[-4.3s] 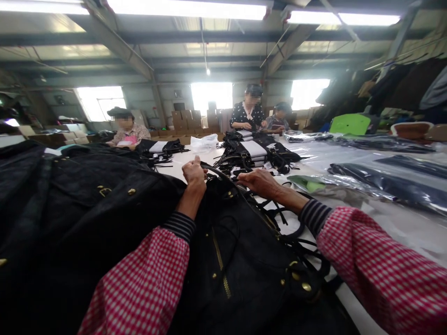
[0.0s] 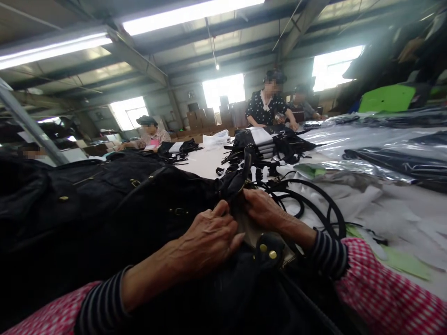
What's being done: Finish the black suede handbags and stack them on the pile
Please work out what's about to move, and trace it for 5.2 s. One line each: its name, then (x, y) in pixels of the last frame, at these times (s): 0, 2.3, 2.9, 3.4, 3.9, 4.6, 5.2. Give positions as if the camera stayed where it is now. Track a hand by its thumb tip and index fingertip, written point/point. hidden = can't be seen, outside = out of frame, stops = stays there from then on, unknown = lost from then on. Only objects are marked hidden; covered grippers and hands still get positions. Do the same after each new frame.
black suede handbag with gold studs: (237, 279) (252, 275) (243, 267) (241, 271) (239, 272) (243, 268) (231, 249)
small green paper tag: hidden (406, 264) (247, 212) (243, 219) hidden hidden hidden
left hand: (245, 237)/(234, 240) (243, 231)/(242, 239) (247, 231)/(239, 238) (246, 231)/(241, 237) (243, 233)/(235, 240) (246, 212)/(234, 220) (225, 201)/(222, 202)
right hand: (247, 204)/(240, 204) (432, 272)/(442, 290) (248, 207)/(254, 214) (241, 211)/(246, 215) (239, 215)/(240, 218) (249, 229)/(248, 230) (239, 204)/(236, 206)

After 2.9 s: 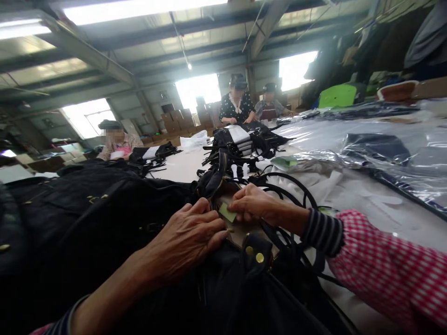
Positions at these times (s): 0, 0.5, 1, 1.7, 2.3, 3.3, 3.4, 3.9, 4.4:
black suede handbag with gold studs: (227, 274) (226, 279) (225, 280) (228, 274) (217, 254) (230, 257) (231, 257) (230, 268) (226, 271)
coiled black strap with white wrap: hidden hidden hidden hidden hidden (244, 171) (245, 173) (248, 139) (278, 177)
left hand: (229, 234)/(221, 243) (227, 234)/(224, 241) (224, 237)/(218, 246) (225, 214)/(215, 224) (206, 204)/(203, 206) (218, 206)/(218, 207) stops
right hand: (228, 207)/(235, 214) (222, 213)/(228, 217) (221, 217)/(222, 220) (232, 230)/(232, 232) (221, 205)/(218, 208) (251, 173)/(251, 174) (252, 177)/(251, 177) (252, 146)/(253, 144) (280, 187)/(287, 187)

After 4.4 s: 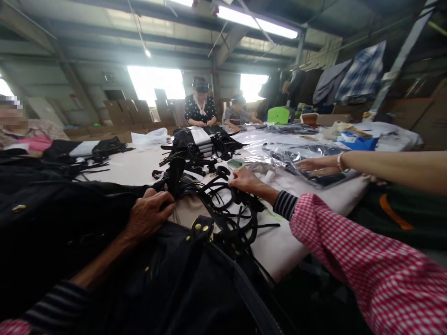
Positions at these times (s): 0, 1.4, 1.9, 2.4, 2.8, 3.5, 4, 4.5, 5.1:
black suede handbag with gold studs: (178, 265) (182, 273) (184, 267) (183, 272) (177, 272) (181, 271) (186, 269) (186, 264) (190, 263)
coiled black strap with white wrap: (229, 176) (223, 187) (223, 187) (223, 187) (223, 187) (223, 187) (223, 187) hidden hidden
right hand: (230, 184)/(235, 184) (280, 237)/(278, 243) (266, 202)/(275, 214) (275, 228)/(282, 233) (282, 211)/(284, 219) (257, 212)/(250, 202) (227, 192)/(231, 197) (188, 202)/(190, 207) (188, 203)/(191, 207)

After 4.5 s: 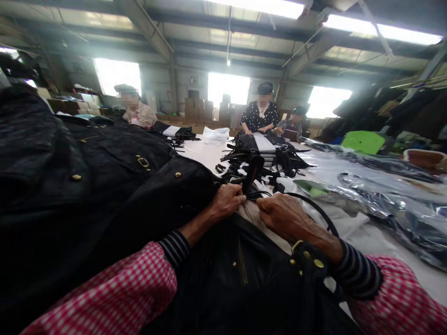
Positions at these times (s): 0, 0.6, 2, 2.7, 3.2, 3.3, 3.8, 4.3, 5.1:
left hand: (244, 198)/(243, 202) (247, 198)/(245, 202) (242, 202)/(248, 207) (246, 202)/(245, 203) (253, 195)/(252, 201) (254, 195)/(253, 202) (252, 191)/(250, 197) (258, 206)/(257, 203) (260, 198)/(256, 201)
right hand: (266, 211)/(266, 217) (266, 212)/(266, 217) (257, 212)/(255, 215) (259, 213)/(260, 214) (264, 222)/(256, 218) (259, 219)/(256, 218) (250, 199)/(250, 205) (257, 198)/(259, 203) (263, 196)/(260, 203)

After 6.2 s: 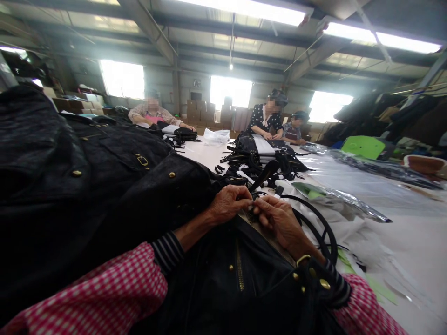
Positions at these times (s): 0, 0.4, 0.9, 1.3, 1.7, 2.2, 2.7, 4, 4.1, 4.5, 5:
black suede handbag with gold studs: (255, 277) (255, 278) (256, 278) (252, 274) (250, 269) (245, 280) (251, 277) (273, 266) (280, 263) (261, 266) (252, 259)
coiled black strap with white wrap: hidden hidden hidden hidden hidden (274, 195) (302, 236) (263, 226) hidden hidden hidden
left hand: (254, 202)/(253, 206) (253, 201)/(253, 205) (251, 202)/(252, 206) (250, 203)/(251, 207) (253, 203)/(254, 205) (241, 241)/(258, 244) (267, 187)/(262, 191) (262, 181)/(267, 191) (276, 191)/(281, 191) (282, 232)/(278, 229) (258, 180)/(253, 182)
right hand: (257, 199)/(257, 208) (255, 200)/(255, 208) (256, 201)/(256, 206) (255, 198)/(256, 208) (268, 198)/(265, 202) (283, 201)/(275, 200) (295, 227)/(305, 228) (264, 236)/(269, 234) (263, 238)/(266, 238) (283, 211)/(278, 209) (264, 188)/(262, 191)

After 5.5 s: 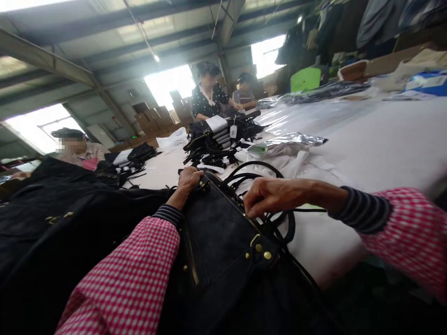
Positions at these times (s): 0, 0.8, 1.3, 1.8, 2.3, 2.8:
black suede handbag with gold studs: (222, 249) (221, 257) (223, 262) (231, 265) (221, 256) (208, 253)
left hand: (202, 172)/(199, 179) (267, 282)/(269, 253) (244, 267)/(237, 270) (307, 333)/(315, 295) outside/(311, 334) outside/(286, 273)
right hand: (247, 215)/(255, 218) (234, 200)/(237, 204) (284, 246)/(265, 236) (286, 259)/(287, 269) (251, 211)/(250, 219) (240, 208)/(230, 201)

